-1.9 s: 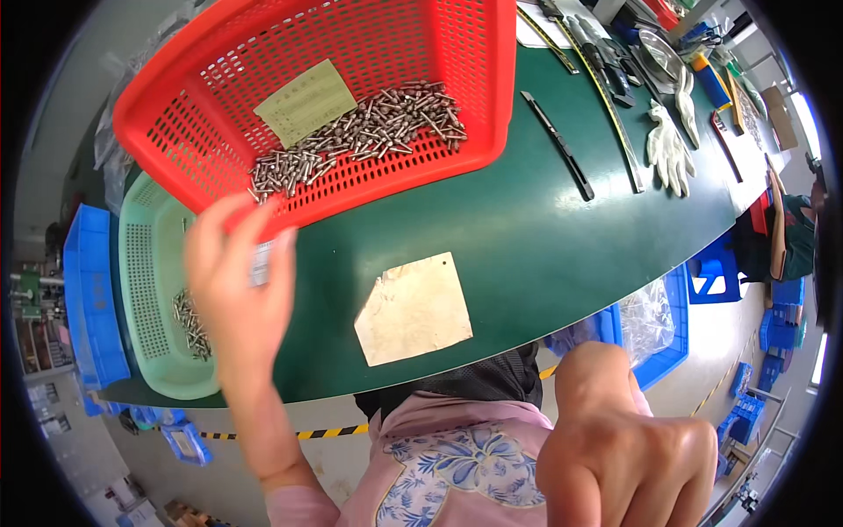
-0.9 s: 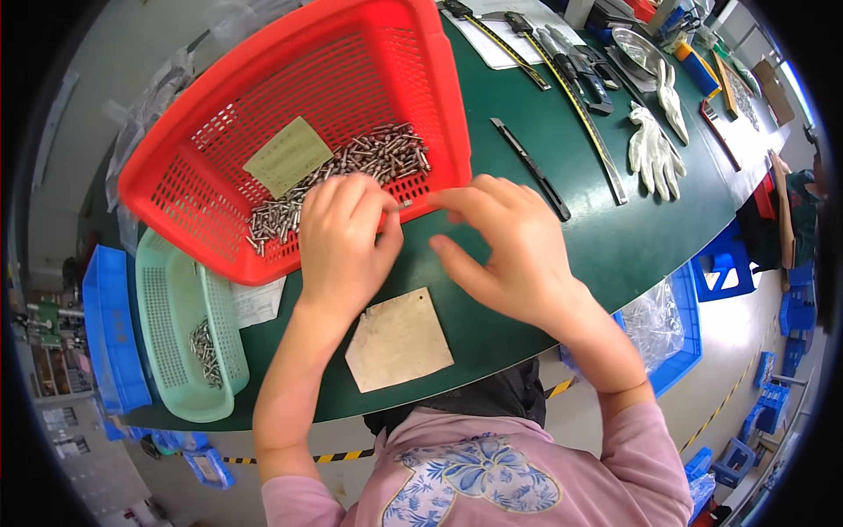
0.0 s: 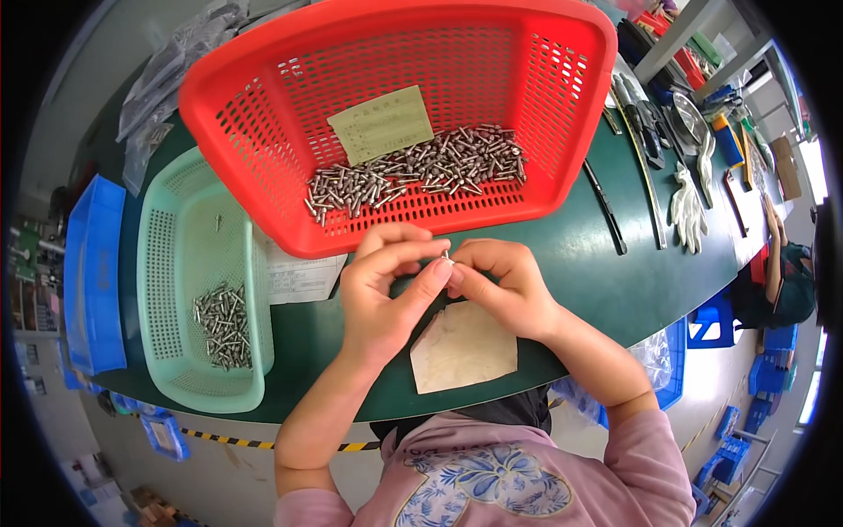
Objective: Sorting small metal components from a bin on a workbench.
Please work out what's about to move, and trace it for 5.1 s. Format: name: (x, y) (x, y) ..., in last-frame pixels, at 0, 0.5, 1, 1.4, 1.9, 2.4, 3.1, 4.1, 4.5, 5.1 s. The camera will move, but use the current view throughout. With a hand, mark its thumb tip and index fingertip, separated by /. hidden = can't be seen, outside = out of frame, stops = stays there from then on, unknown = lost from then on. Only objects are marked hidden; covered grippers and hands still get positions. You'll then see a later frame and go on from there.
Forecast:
small bunch of steel pins: (447, 257) (448, 277) (446, 289) (456, 279) (428, 250) (439, 256) (452, 271) (457, 287) (464, 295) (464, 298)
left hand: (438, 264)/(442, 247) (437, 272)/(435, 262) (428, 276)/(437, 268) (445, 284)/(459, 287) (420, 249)/(435, 246) (425, 252)/(445, 249) (439, 267)/(455, 263) (428, 276)/(458, 284) (428, 288)/(463, 298) (428, 288)/(463, 307)
right hand: (449, 267)/(446, 275) (438, 297)/(442, 279) (440, 303)/(445, 256) (451, 304)/(451, 257) (471, 180)/(482, 179) (457, 245)/(462, 233) (458, 284)/(453, 253) (447, 307)/(443, 262) (443, 321)/(443, 265) (444, 324)/(445, 270)

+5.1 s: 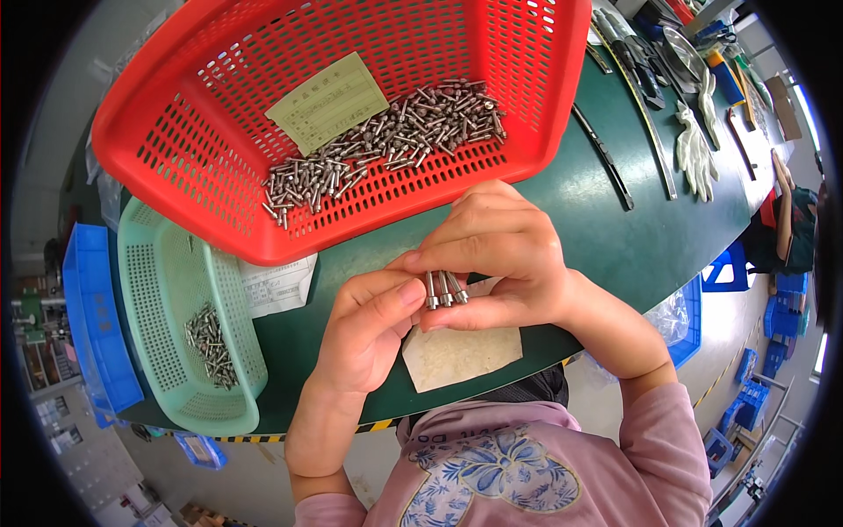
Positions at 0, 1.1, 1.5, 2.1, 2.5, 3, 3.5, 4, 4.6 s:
small bunch of steel pins: (444, 290) (444, 293) (439, 292) (435, 292) (430, 298) (467, 323) (180, 353) hidden hidden
left hand: (401, 284)/(445, 298) (399, 286)/(450, 280) (444, 307)/(450, 291) (445, 312)/(451, 295) (447, 310)/(450, 283) (448, 304)/(464, 293) (182, 357)/(169, 344) (372, 194)/(364, 177) (382, 162)/(376, 163)
right hand: (426, 322)/(417, 261) (426, 313)/(414, 260) (429, 293)/(410, 259) (426, 300)/(415, 250) (427, 299)/(417, 241) (434, 280)/(422, 222) (418, 288)/(436, 276) (443, 202)/(456, 203) (445, 196)/(455, 199)

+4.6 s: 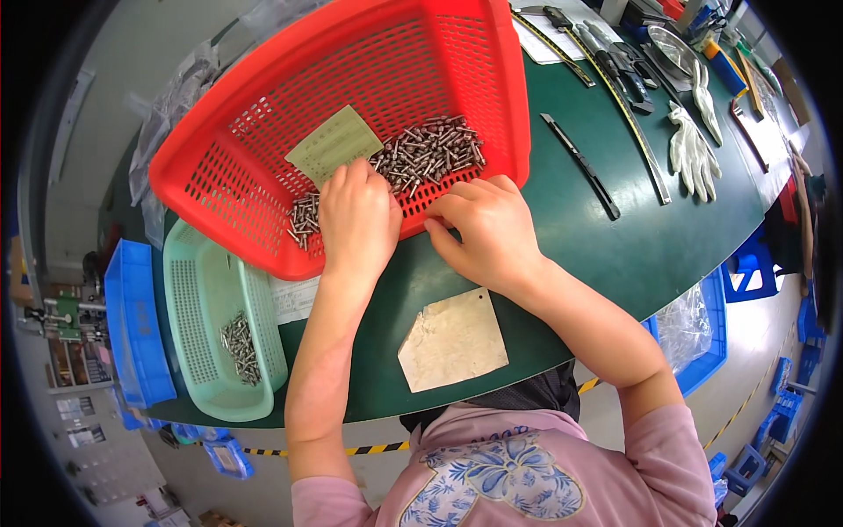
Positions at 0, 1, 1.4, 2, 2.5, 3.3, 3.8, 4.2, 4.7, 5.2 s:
small bunch of steel pins: hidden hidden hidden hidden (399, 263) (411, 272) (414, 307) (412, 282) (414, 274) (414, 289)
left hand: (386, 195)/(381, 196) (387, 189)/(378, 191) (387, 199)/(375, 201) (390, 190)/(381, 192) (407, 266)/(396, 259) (397, 273)/(402, 243) (405, 297)/(415, 270) (398, 279)/(407, 250) (400, 273)/(404, 238) (414, 296)/(432, 300)
right hand: (437, 222)/(446, 224) (437, 224)/(437, 218) (436, 208)/(437, 201) (435, 218)/(432, 208) (407, 258)/(410, 280) (415, 281)/(406, 266) (421, 308)/(407, 293) (412, 301)/(405, 286) (411, 296)/(411, 273) (424, 291)/(401, 270)

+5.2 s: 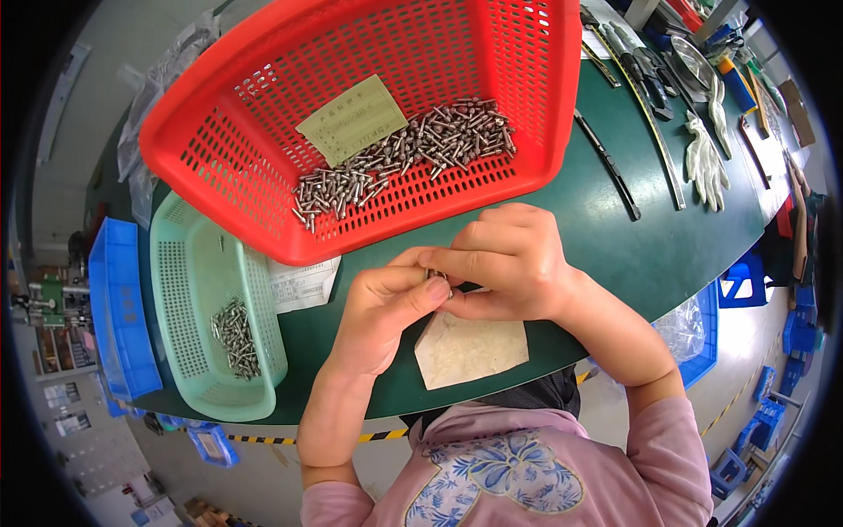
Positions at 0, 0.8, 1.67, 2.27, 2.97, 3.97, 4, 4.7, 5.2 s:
small bunch of steel pins: (439, 279) (449, 284) (451, 303) (450, 330) (450, 328) (452, 300) (452, 300) (444, 300) (459, 320)
left hand: (439, 287)/(457, 292) (395, 260)/(459, 275) (431, 290)/(442, 270) (455, 319)/(461, 303) (453, 318)/(459, 298) (414, 308)/(441, 291) (418, 309)/(446, 292) (452, 312)/(464, 299) (451, 315)/(472, 284)
right hand: (448, 281)/(429, 258) (435, 303)/(425, 257) (439, 318)/(448, 280) (438, 353)/(421, 306) (438, 348)/(423, 303) (438, 306)/(433, 267) (436, 306)/(431, 267) (451, 292)/(434, 255) (454, 288)/(437, 225)

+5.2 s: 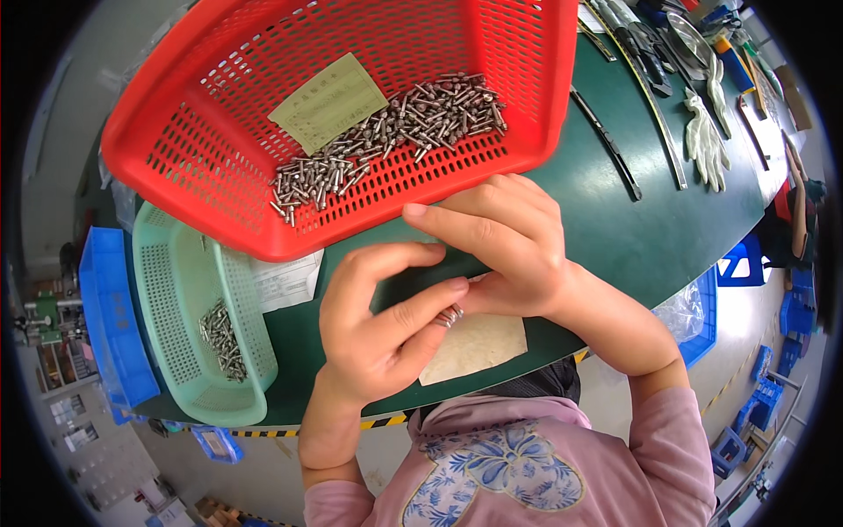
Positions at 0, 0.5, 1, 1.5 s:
small bunch of steel pins: (449, 315) (462, 324) (466, 326) (400, 286)
left hand: (441, 309)/(461, 276) (449, 301)/(467, 283) (453, 302)/(470, 286) (372, 271)/(374, 252)
right hand: (443, 279)/(419, 214) (440, 277)/(420, 206) (443, 278)/(421, 204) (449, 238)/(441, 173)

